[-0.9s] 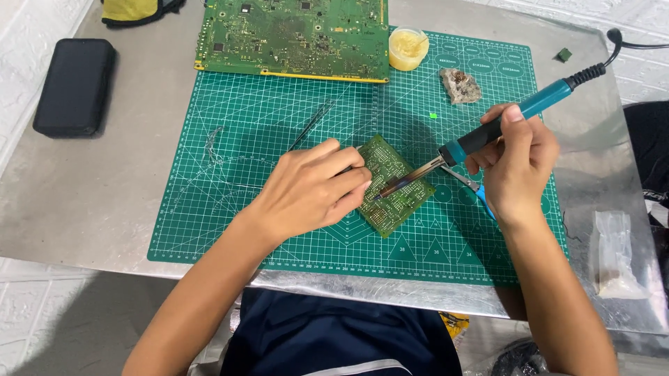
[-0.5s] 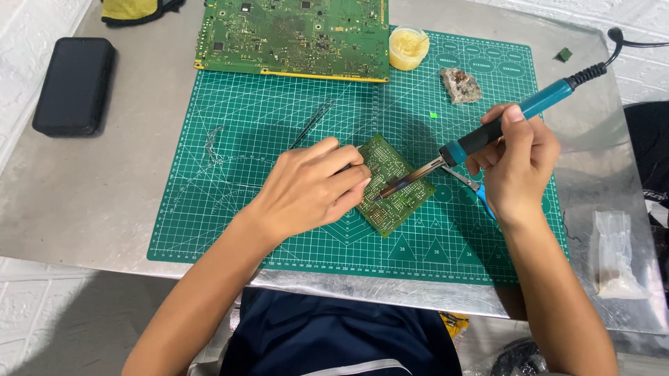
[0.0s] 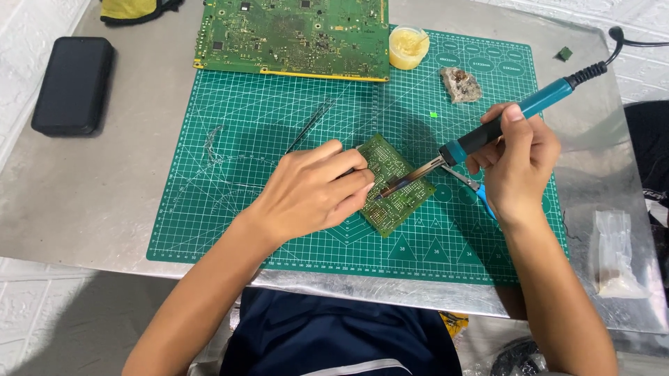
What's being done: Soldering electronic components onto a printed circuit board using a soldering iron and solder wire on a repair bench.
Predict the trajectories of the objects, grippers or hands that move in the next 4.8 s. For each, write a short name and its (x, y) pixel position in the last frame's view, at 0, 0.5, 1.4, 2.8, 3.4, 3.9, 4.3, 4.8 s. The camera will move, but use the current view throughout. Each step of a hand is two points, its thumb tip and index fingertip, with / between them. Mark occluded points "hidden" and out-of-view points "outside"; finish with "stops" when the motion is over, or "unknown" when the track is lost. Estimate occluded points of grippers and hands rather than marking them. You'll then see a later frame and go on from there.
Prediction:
teal soldering iron: (483, 136) (483, 136) (477, 140) (493, 139) (554, 289) (534, 268) (541, 242) (532, 246)
left hand: (367, 178)/(363, 182) (368, 177)/(364, 181) (376, 183)/(373, 186) (342, 197)/(340, 206) (376, 242)/(376, 247) (367, 239)/(363, 251) (385, 268)/(377, 277) (350, 241)/(346, 251)
right hand: (513, 109)/(483, 129) (513, 110)/(481, 130) (507, 113)/(475, 132) (508, 113)/(497, 135) (562, 279)/(542, 276) (544, 256)/(528, 258) (563, 228)/(527, 228) (543, 234)/(524, 236)

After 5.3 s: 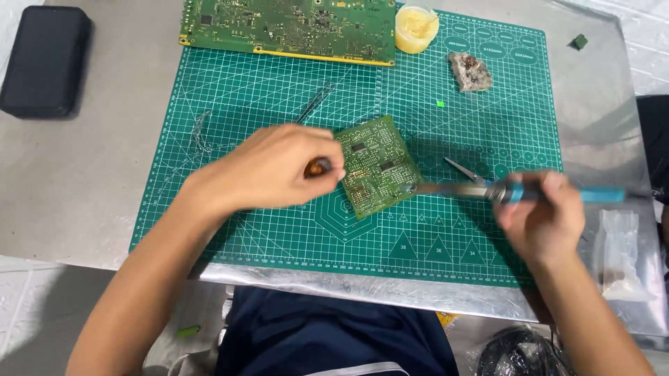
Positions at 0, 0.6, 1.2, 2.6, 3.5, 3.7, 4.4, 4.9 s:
teal soldering iron: (523, 192) (536, 149) (515, 155) (489, 158) (482, 156) stops
small green circuit board: (374, 166) (373, 216) (372, 235) stops
small orange solder wire spool: (318, 167) (353, 151) (338, 157) (351, 157) stops
left hand: (333, 177)/(332, 185) (367, 173)/(374, 178) (359, 178)/(360, 186) (369, 169)/(363, 184) stops
right hand: (545, 180)/(513, 185) (540, 129)/(533, 149) (524, 134)/(502, 157) (486, 140)/(472, 158) stops

